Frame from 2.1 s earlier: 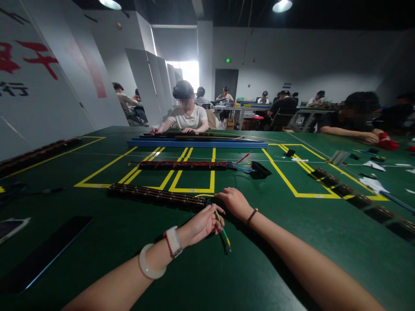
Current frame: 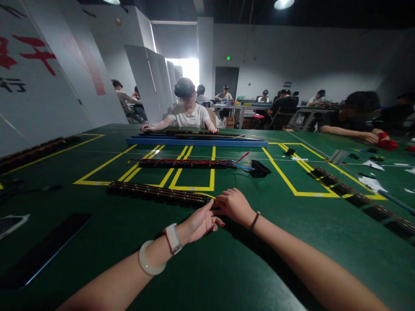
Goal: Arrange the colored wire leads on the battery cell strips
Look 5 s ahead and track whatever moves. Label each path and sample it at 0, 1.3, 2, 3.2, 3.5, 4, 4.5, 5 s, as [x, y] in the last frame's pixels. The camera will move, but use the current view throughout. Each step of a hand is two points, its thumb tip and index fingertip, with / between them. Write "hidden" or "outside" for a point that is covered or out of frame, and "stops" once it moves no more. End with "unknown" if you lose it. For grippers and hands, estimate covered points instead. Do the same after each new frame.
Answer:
left hand: [215, 200]/[223, 206] [214, 202]/[218, 210] [217, 204]/[216, 212] [217, 203]/[219, 214] [215, 200]/[221, 207] [214, 200]/[218, 210] [213, 202]/[219, 207] [216, 203]/[220, 211]
right hand: [217, 202]/[221, 206] [220, 197]/[213, 191] [219, 200]/[213, 194] [215, 201]/[215, 205] [215, 203]/[219, 206] [215, 206]/[217, 206] [220, 199]/[212, 192] [219, 201]/[211, 196]

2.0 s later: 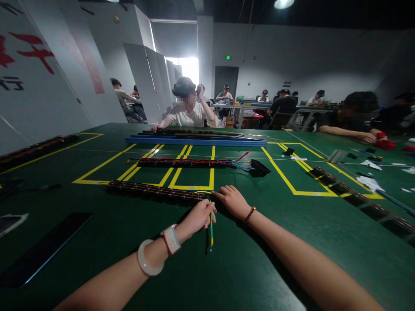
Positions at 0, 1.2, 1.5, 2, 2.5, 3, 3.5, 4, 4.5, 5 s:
battery cell strip with yellow and green leads: [160, 192] [159, 192] [159, 193] [159, 194] [159, 193] [159, 192] [159, 192] [158, 193] [156, 193] [167, 179]
left hand: [216, 203]/[216, 211] [217, 202]/[219, 213] [214, 199]/[221, 206] [214, 200]/[218, 209] [213, 201]/[218, 206] [216, 202]/[219, 210] [216, 206]/[213, 213] [222, 217]/[218, 224] [229, 236]/[226, 241] [226, 234]/[222, 239]
right hand: [219, 199]/[212, 194] [215, 200]/[215, 204] [214, 202]/[219, 205] [214, 205]/[217, 205] [219, 198]/[212, 191] [218, 200]/[211, 195] [219, 198]/[211, 193] [217, 197]/[211, 191] [197, 209]/[203, 194] [206, 181]/[211, 174]

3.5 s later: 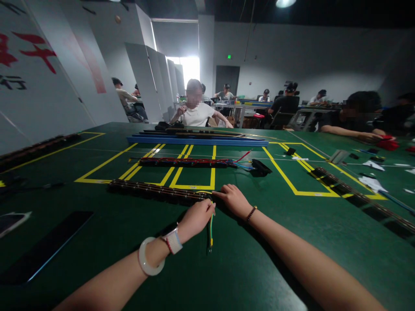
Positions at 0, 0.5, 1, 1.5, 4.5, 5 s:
battery cell strip with yellow and green leads: [161, 191] [160, 192] [158, 192] [168, 178] [178, 167] [178, 167]
battery cell strip with blue, yellow, green and red leads: [360, 199] [360, 199] [360, 199] [360, 199] [211, 186] [162, 194]
left hand: [218, 205]/[214, 212] [223, 217]/[219, 223] [230, 235]/[227, 240] [227, 234]/[224, 239] unknown
right hand: [220, 198]/[212, 192] [218, 196]/[212, 191] [198, 208]/[204, 193] [207, 181]/[212, 174] [222, 196]/[225, 187] [160, 203]/[168, 191]

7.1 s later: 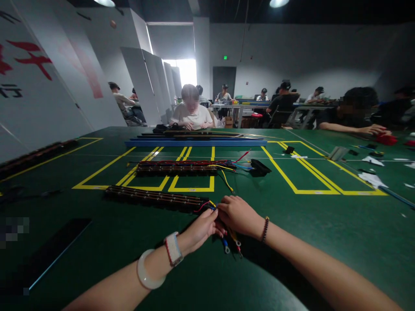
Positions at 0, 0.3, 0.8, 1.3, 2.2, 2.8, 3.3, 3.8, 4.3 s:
left hand: [221, 211]/[222, 215] [221, 211]/[222, 217] [220, 210]/[223, 217] [216, 209]/[221, 219] [219, 223]/[221, 224] [222, 215]/[223, 217] [217, 218]/[212, 224] [211, 210]/[210, 204] [207, 210]/[210, 197]
right hand: [219, 214]/[222, 215] [224, 211]/[232, 219] [226, 199]/[230, 200] [227, 220]/[216, 219] [196, 202]/[197, 202] [222, 199]/[220, 193] [225, 203]/[226, 203] [226, 205]/[229, 206] [226, 205]/[229, 207]

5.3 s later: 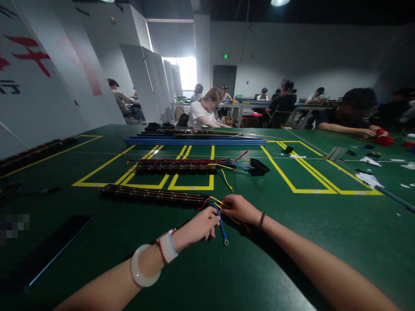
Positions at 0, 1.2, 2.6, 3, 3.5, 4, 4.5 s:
left hand: [220, 216]/[221, 217] [217, 208]/[220, 214] [218, 208]/[220, 216] [220, 218]/[222, 220] [221, 219]/[221, 219] [218, 216]/[212, 224] [217, 214]/[213, 214]
right hand: [222, 211]/[223, 210] [221, 215]/[229, 220] [225, 219]/[219, 219] [204, 200]/[203, 199] [199, 199]/[198, 195] [223, 203]/[223, 203] [223, 202]/[223, 202]

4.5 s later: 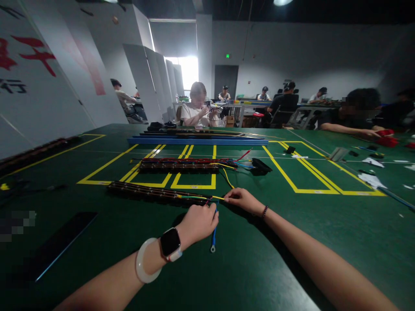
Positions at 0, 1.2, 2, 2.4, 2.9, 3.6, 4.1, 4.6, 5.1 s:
left hand: [219, 212]/[216, 213] [220, 216]/[217, 219] [221, 206]/[222, 213] [220, 207]/[221, 211] [220, 206]/[221, 214] [219, 206]/[222, 212] [218, 208]/[221, 214] [220, 213]/[222, 219] [221, 211]/[222, 214]
right hand: [225, 201]/[225, 201] [224, 204]/[225, 204] [221, 217]/[221, 215] [221, 214]/[225, 213] [228, 206]/[238, 210] [225, 213]/[219, 211] [212, 201]/[206, 197] [194, 198]/[197, 199] [212, 195]/[211, 189]

